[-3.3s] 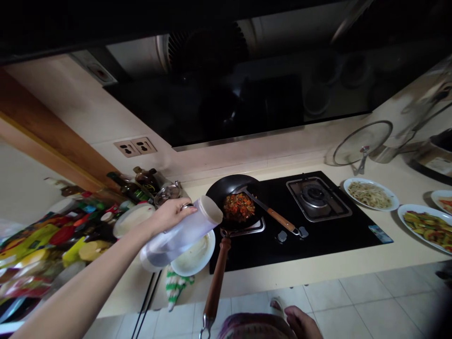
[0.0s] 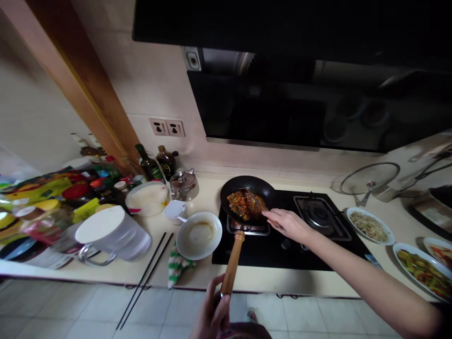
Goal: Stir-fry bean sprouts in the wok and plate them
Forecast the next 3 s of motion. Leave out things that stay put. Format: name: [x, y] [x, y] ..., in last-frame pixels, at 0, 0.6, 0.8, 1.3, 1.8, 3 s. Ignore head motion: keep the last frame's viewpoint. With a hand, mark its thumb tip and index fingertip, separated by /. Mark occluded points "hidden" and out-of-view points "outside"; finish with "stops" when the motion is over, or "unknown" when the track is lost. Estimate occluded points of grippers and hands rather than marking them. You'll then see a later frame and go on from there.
metal spatula with wooden handle: [266, 214] [264, 208] [261, 210] [256, 212] [262, 211] [261, 210]
right hand: [270, 221]/[262, 216] [278, 220]/[277, 214] [273, 220]/[271, 215] [268, 228]/[267, 221] [278, 216]/[275, 216] [275, 220]/[273, 217]

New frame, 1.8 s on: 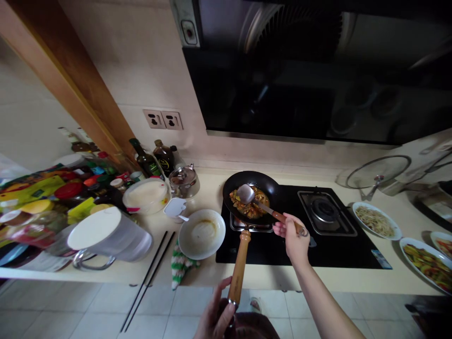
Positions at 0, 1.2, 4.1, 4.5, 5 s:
metal spatula with wooden handle: [270, 211] [269, 210] [270, 247] [270, 252] [298, 229]
white bowl: [202, 234] [202, 234] [211, 230] [210, 234] [211, 237]
left hand: [231, 300]/[232, 280] [234, 301]/[233, 279] [197, 246]/[193, 242] [196, 251]/[192, 247] [196, 256]/[193, 247]
right hand: [287, 216]/[283, 214] [283, 219]/[280, 215] [292, 281]/[286, 265] [292, 288]/[286, 273] [320, 244]/[313, 236]

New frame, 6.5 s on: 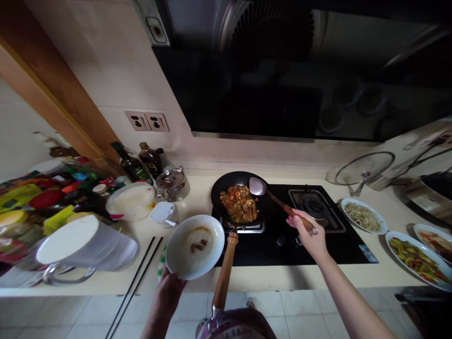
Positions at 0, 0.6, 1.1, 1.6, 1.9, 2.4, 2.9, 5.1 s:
metal spatula with wooden handle: [280, 204] [276, 221] [278, 201] [286, 214] [303, 233] [254, 199] [266, 222] [286, 228]
left hand: [178, 270]/[176, 255] [176, 267]/[175, 255] [176, 268]/[176, 257] [176, 268]/[175, 257] [176, 268]/[175, 257] [174, 273]/[172, 262] [175, 270]/[174, 257] [184, 272]/[178, 265]
right hand: [295, 217]/[292, 211] [296, 236]/[290, 227] [289, 214]/[287, 207] [310, 226]/[304, 219] [327, 254]/[317, 244] [269, 214]/[260, 211] [284, 235]/[273, 230] [308, 245]/[303, 238]

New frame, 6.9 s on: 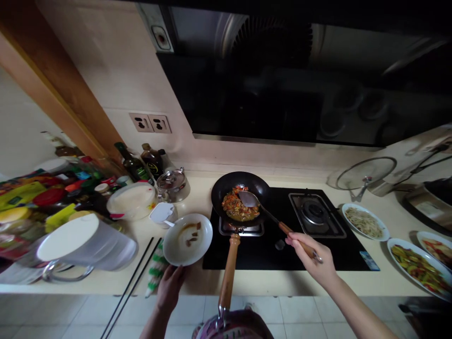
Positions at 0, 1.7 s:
left hand: [184, 266]/[180, 264] [223, 294]/[227, 285]

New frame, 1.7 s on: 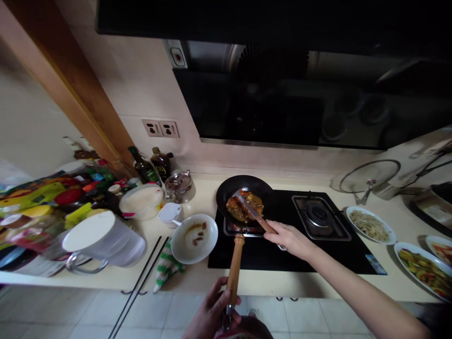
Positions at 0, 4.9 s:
glass wok lid: [369, 177] [250, 201]
left hand: [229, 287]/[232, 281] outside/[225, 338]

